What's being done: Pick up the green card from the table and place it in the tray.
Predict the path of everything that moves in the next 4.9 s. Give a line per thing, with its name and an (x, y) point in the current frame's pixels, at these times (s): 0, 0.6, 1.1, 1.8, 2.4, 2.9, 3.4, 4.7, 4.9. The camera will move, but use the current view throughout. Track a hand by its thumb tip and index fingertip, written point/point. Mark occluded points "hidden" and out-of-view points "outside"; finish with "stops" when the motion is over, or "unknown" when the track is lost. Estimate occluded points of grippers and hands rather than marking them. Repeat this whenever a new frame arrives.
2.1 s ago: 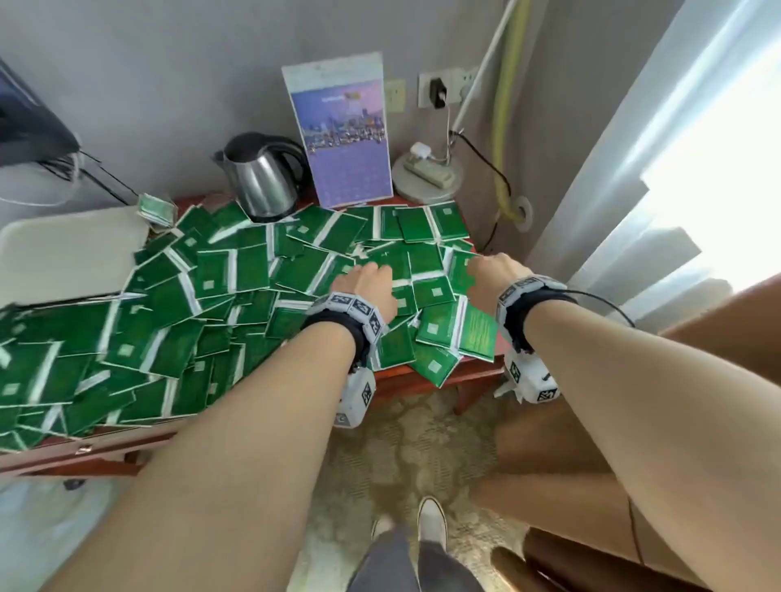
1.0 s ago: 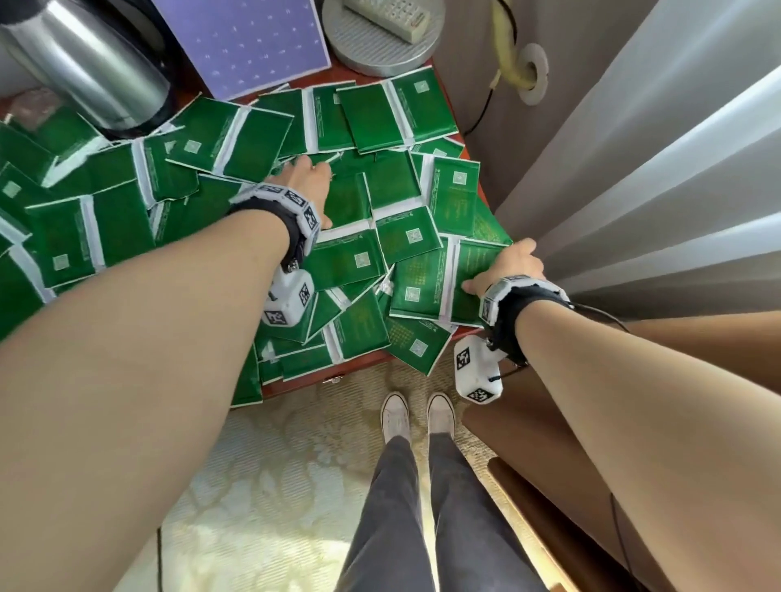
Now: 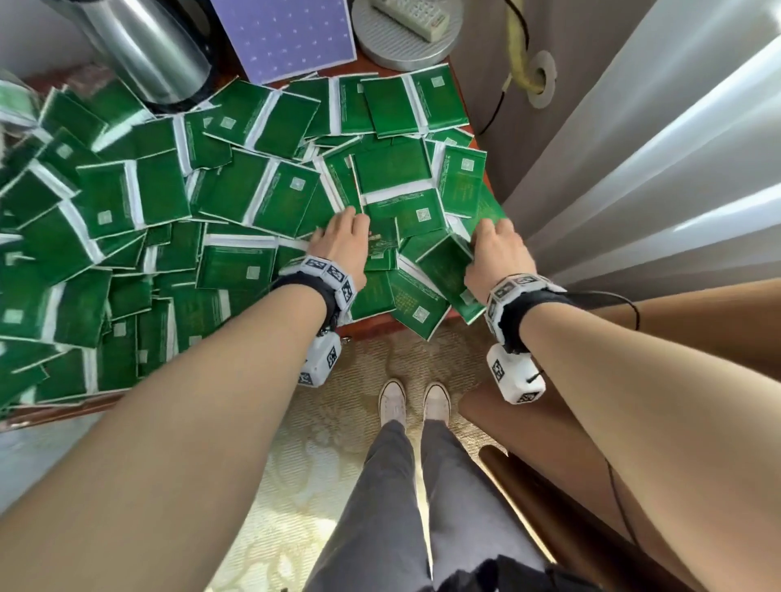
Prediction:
green card: (454, 271) (450, 264) (420, 165) outside outside outside outside outside outside
green card: (370, 244) (375, 254) (331, 166) outside outside outside outside outside outside
left hand: (349, 271)/(359, 220) (367, 278)/(371, 234) (292, 183)/(321, 109) outside outside outside outside outside outside
right hand: (480, 269)/(482, 240) (470, 299)/(463, 246) (480, 202)/(422, 129) (64, 157)/outside outside outside outside outside outside

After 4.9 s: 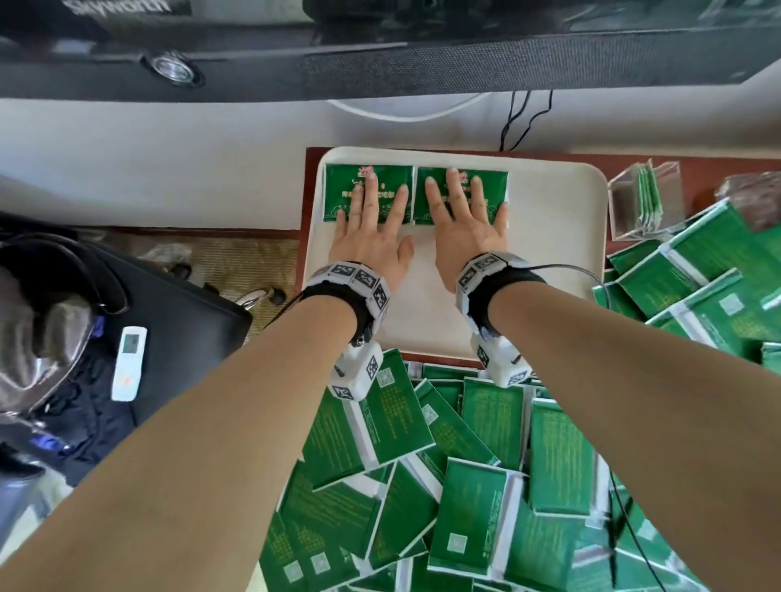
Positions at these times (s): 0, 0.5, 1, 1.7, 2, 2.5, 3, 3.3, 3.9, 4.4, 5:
left hand: (407, 237)/(401, 186) (419, 235)/(400, 176) outside outside outside outside outside outside outside outside unknown
right hand: (452, 240)/(433, 178) (460, 235)/(460, 176) outside outside outside outside outside outside outside outside unknown

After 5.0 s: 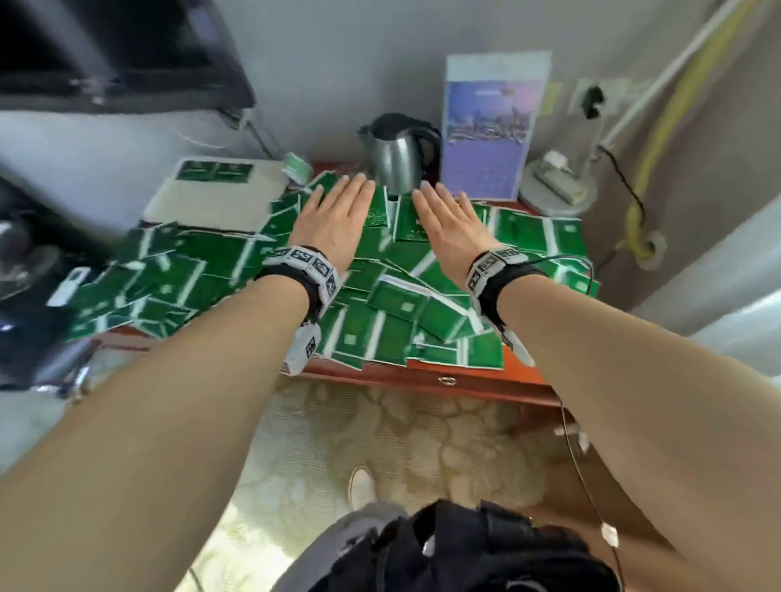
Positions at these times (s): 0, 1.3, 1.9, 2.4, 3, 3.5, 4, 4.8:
green card: (366, 207) (158, 181) (188, 203) (180, 203) (183, 189) stops
green card: (425, 220) (199, 173) (217, 200) (220, 203) (219, 190) stops
left hand: (339, 222)/(366, 175) (135, 197)/(161, 163) (179, 217)/(201, 191) (192, 218)/(198, 200) (194, 204)/(200, 186) (198, 195)/(205, 176) (298, 221)/(312, 191) (500, 294)/(508, 264)
right hand: (456, 234)/(420, 189) (218, 182)/(199, 158) (227, 207)/(218, 191) (224, 226)/(213, 201) (226, 211)/(213, 188) (210, 196)/(213, 172) (310, 231)/(325, 198) (559, 337)/(577, 303)

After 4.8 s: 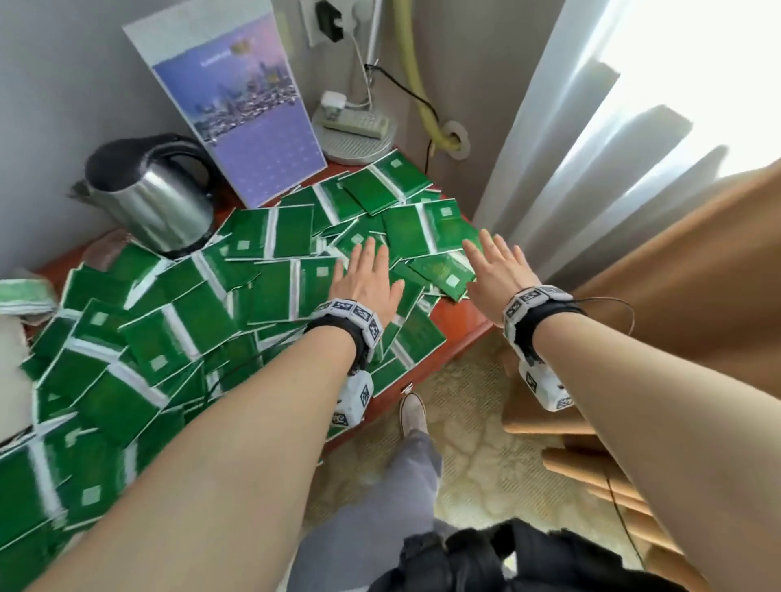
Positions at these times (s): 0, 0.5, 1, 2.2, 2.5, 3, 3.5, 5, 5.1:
green card: (425, 228) (428, 226) (428, 221) (462, 330) (471, 324) (273, 290) outside outside outside
green card: (456, 238) (469, 238) (475, 228) (501, 295) (506, 298) (340, 221) outside outside outside
left hand: (399, 278)/(381, 242) (420, 234)/(374, 217) (421, 237)/(388, 239) (457, 358)/(448, 313) (447, 344)/(455, 302) (235, 342)/(224, 247) outside outside outside
right hand: (477, 279)/(467, 237) (481, 253)/(481, 232) (470, 236)/(474, 231) (517, 327)/(481, 291) (521, 309)/(489, 289) (371, 215)/(304, 188) outside outside outside

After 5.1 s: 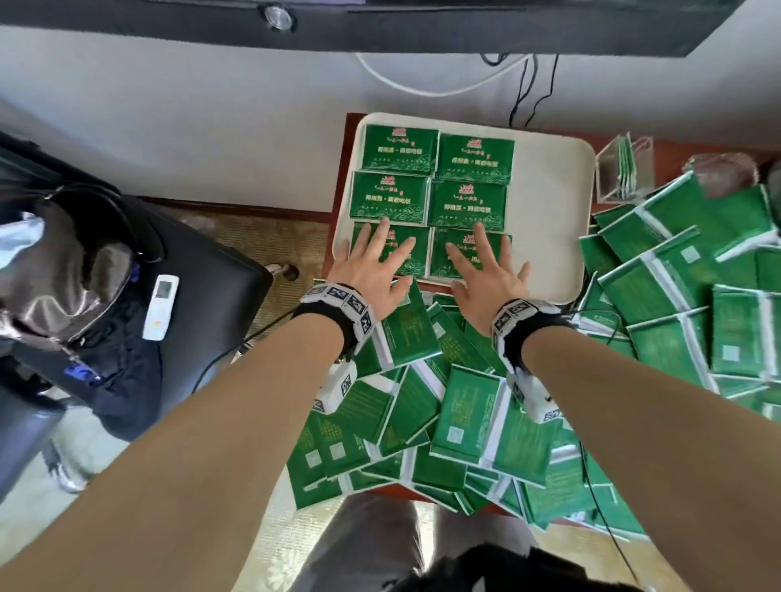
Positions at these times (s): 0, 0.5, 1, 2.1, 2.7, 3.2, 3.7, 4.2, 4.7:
green card: (389, 250) (380, 248) (373, 243) stops
left hand: (408, 274)/(411, 235) (397, 281)/(401, 243) (576, 291)/(580, 247) outside outside outside outside outside outside
right hand: (454, 282)/(449, 242) (437, 290)/(438, 247) (648, 319)/(659, 254) outside outside outside outside outside outside

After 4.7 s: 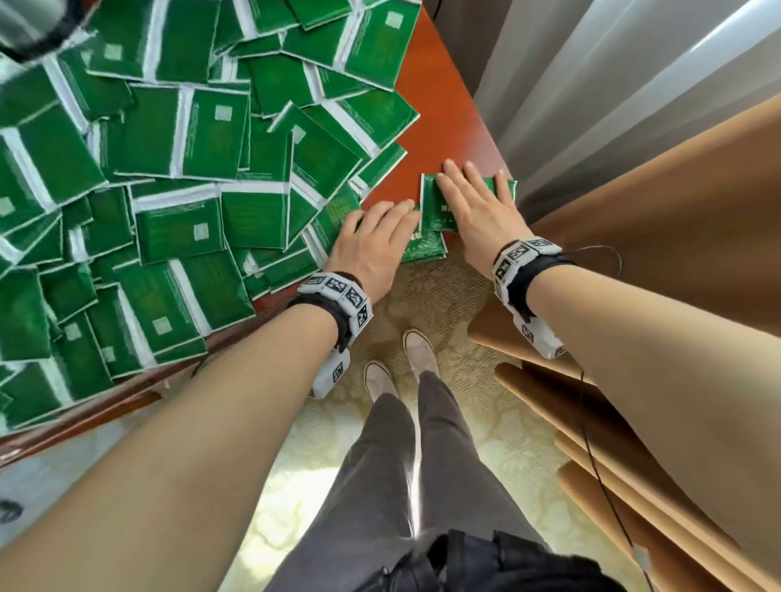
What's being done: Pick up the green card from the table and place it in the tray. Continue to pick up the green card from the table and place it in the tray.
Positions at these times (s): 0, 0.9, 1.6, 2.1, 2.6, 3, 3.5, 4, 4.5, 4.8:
green card: (408, 242) outside outside outside outside outside outside outside outside outside
green card: (466, 203) outside outside outside outside outside outside outside outside outside
right hand: (482, 231)/(445, 174) outside outside outside outside outside outside outside outside outside

